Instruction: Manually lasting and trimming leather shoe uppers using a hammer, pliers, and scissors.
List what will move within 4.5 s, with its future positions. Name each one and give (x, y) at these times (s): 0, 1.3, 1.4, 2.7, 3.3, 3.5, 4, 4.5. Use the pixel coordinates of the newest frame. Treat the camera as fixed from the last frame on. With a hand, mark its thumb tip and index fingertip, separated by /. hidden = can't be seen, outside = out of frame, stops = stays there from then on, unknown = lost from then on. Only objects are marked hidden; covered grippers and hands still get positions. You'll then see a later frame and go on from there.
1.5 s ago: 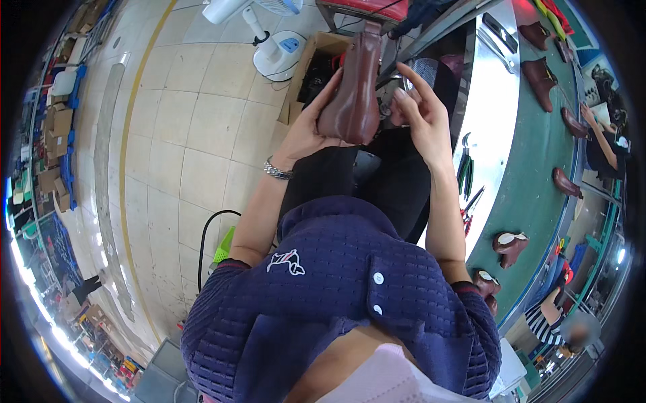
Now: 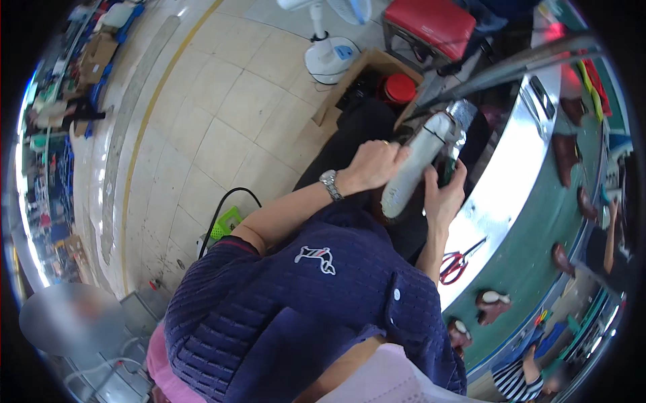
brown leather boot on a last: (414, 169) (433, 161) (434, 160) (443, 163) (447, 155) (451, 155) (450, 160) (423, 179)
green-handled lasting pliers: (451, 156) (460, 162) (460, 161) (463, 164) (477, 126) (476, 114) (474, 116) (470, 150)
left hand: (411, 151)/(392, 161) (429, 158)/(408, 163) (429, 158)/(409, 164) (434, 157)/(417, 163) (464, 118)/(462, 114) (470, 119)/(465, 115) (471, 123)/(466, 119) (441, 130)/(447, 118)
right hand: (432, 168)/(455, 162) (457, 168)/(471, 156) (457, 168)/(472, 155) (463, 162)/(480, 154) (472, 125)/(490, 116) (474, 123)/(489, 109) (471, 119)/(486, 105) (466, 165)/(464, 146)

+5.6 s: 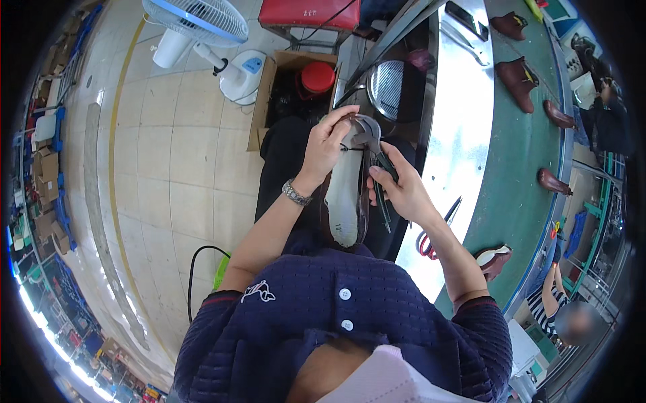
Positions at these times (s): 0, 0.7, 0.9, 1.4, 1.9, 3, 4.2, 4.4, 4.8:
brown leather boot on a last: (345, 186) (352, 173) (354, 171) (353, 168) (349, 164) (283, 139) (285, 127) (284, 128) (274, 133)
green-handled lasting pliers: (378, 166) (395, 153) (396, 147) (376, 105) (366, 114) (339, 137) (345, 130) (346, 128) (333, 129)
left hand: (346, 121)/(358, 111) (358, 106)/(365, 105) (358, 107)/(362, 105) (351, 113)/(359, 100) (351, 163)/(349, 139) (290, 188)/(266, 88) (308, 110)/(293, 85) (283, 131)/(275, 83) (282, 195)/(269, 132)
right hand: (375, 171)/(373, 151) (388, 161)/(389, 135) (394, 160)/(394, 131) (382, 129)/(381, 87) (377, 131)/(378, 88) (295, 198)/(311, 141) (290, 188)/(317, 133) (294, 188)/(315, 129) (293, 197)/(304, 139)

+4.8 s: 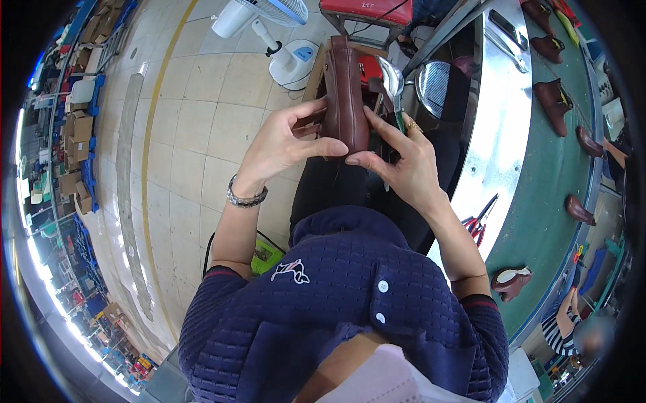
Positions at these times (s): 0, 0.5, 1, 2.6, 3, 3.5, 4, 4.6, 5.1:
brown leather boot on a last: (344, 99) (345, 106) (354, 101) (365, 95) (357, 98) (365, 144) (378, 144) (388, 146) (387, 147)
green-handled lasting pliers: (397, 106) (395, 117) (409, 112) (410, 157) (430, 150) (482, 173) stops
red-handled scissors: (477, 224) (477, 224) (477, 224) (477, 224) (477, 224) (477, 224) (479, 231) (422, 175) (456, 212)
thin black band: (412, 120) (412, 120) (412, 120) (412, 120) (412, 120) (412, 120) (412, 120) (412, 120) (403, 108)
left hand: (346, 155)/(336, 101) (353, 161)/(337, 124) (351, 163)/(330, 104) (358, 125)/(352, 63) (347, 129)/(345, 90) (378, 133)/(375, 120) (394, 127)/(387, 116) (382, 114)/(378, 105) (393, 114)/(394, 95)
right hand: (352, 163)/(370, 110) (349, 173)/(370, 120) (359, 161)/(380, 113) (397, 140)/(392, 158) (428, 132)/(422, 132) (476, 198)/(488, 194) (469, 233)/(471, 231) (431, 165)/(403, 195) (445, 205)/(440, 219)

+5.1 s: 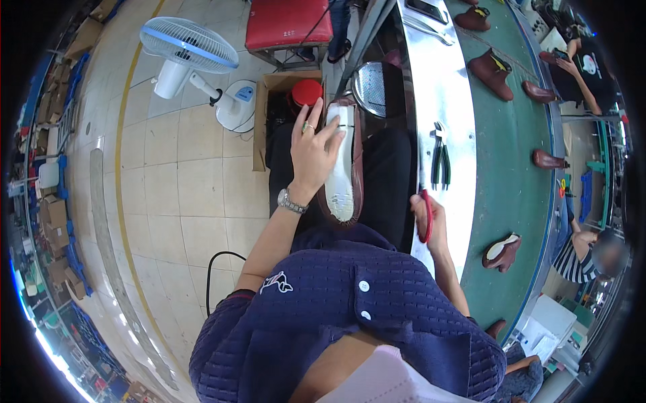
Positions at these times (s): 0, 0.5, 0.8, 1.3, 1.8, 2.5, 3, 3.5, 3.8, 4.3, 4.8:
brown leather boot on a last: (341, 164) (341, 162) (341, 162) (342, 160) (347, 162) (348, 159) (342, 163) (348, 162) (347, 161) (345, 162) (383, 133)
green-handled lasting pliers: (440, 156) (440, 156) (439, 152) (374, 161) (359, 167) (350, 107) (341, 137) (325, 161) (324, 170) (321, 161) (443, 112)
red-handled scissors: (424, 201) (442, 215) stops
thin black band: (343, 126) (255, 83) hidden hidden hidden hidden hidden hidden hidden hidden hidden
left hand: (338, 132)/(334, 114) (267, 76)/(266, 67) (268, 96)/(255, 86) (330, 157)/(324, 169) (332, 139)/(349, 128) (349, 139)/(349, 122) (344, 150)/(347, 132) (348, 171)/(340, 145) (354, 199)/(359, 187) (354, 204)/(356, 195) (407, 148)/(407, 121)
right hand: (414, 198)/(413, 213) (448, 175)/(461, 170) (435, 148)/(446, 144) (394, 173)/(375, 141) (382, 177)/(360, 149) (365, 127)/(342, 99) (371, 146)/(345, 121) (364, 164)/(327, 143) (368, 178)/(328, 163) (366, 171)/(323, 149) (431, 114)/(435, 85)

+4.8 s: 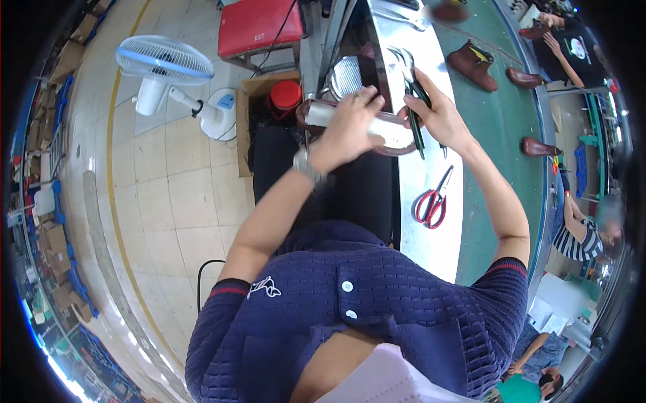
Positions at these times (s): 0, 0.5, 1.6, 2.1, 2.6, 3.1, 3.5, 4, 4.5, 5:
brown leather boot on a last: (358, 127) (357, 105) (359, 109) (355, 108) (354, 107) (357, 104) (357, 103) (356, 104) (350, 106) (352, 114)
green-handled lasting pliers: (417, 99) (402, 125) (398, 106) (414, 90) (390, 97) (378, 99) (381, 96) (368, 98) (351, 95) (381, 84)
left hand: (386, 140)/(384, 112) (370, 95)/(357, 91) (367, 128)/(362, 98) (371, 125)/(364, 97) (367, 120)/(362, 101) (344, 122)/(346, 99) (348, 120)/(348, 96) (352, 123)/(348, 100) (341, 132)/(326, 98) (333, 134)/(296, 83)
right hand: (406, 102)/(409, 72) (398, 126)/(392, 101) (397, 113)/(397, 86) (405, 101)/(409, 75) (392, 112)/(385, 81) (386, 116)/(379, 82) (382, 116)/(376, 79) (373, 119)/(369, 82) (359, 115)/(353, 80) (385, 99)/(381, 71)

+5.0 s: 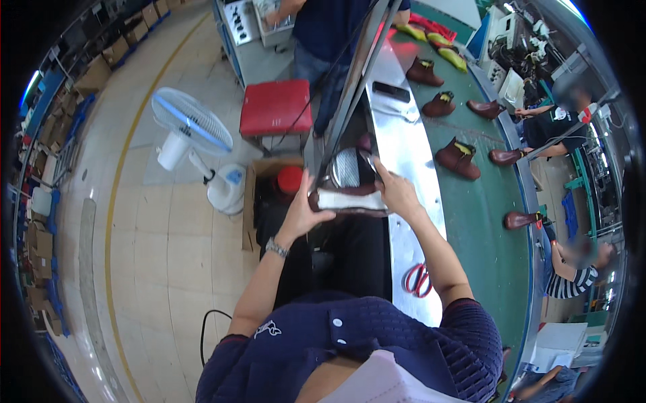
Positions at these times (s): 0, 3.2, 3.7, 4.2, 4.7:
brown leather boot on a last: (350, 200) (483, 265) stops
green-handled lasting pliers: (376, 173) (419, 240) (419, 240) (419, 240) (405, 231)
brown leather boot on a last: (457, 159) (463, 172) (467, 185) (370, 236) (306, 229)
right hand: (379, 187)/(375, 162) (439, 156)/(447, 158) (485, 165)/(485, 165) (378, 177)/(377, 171) (399, 237)/(412, 224)

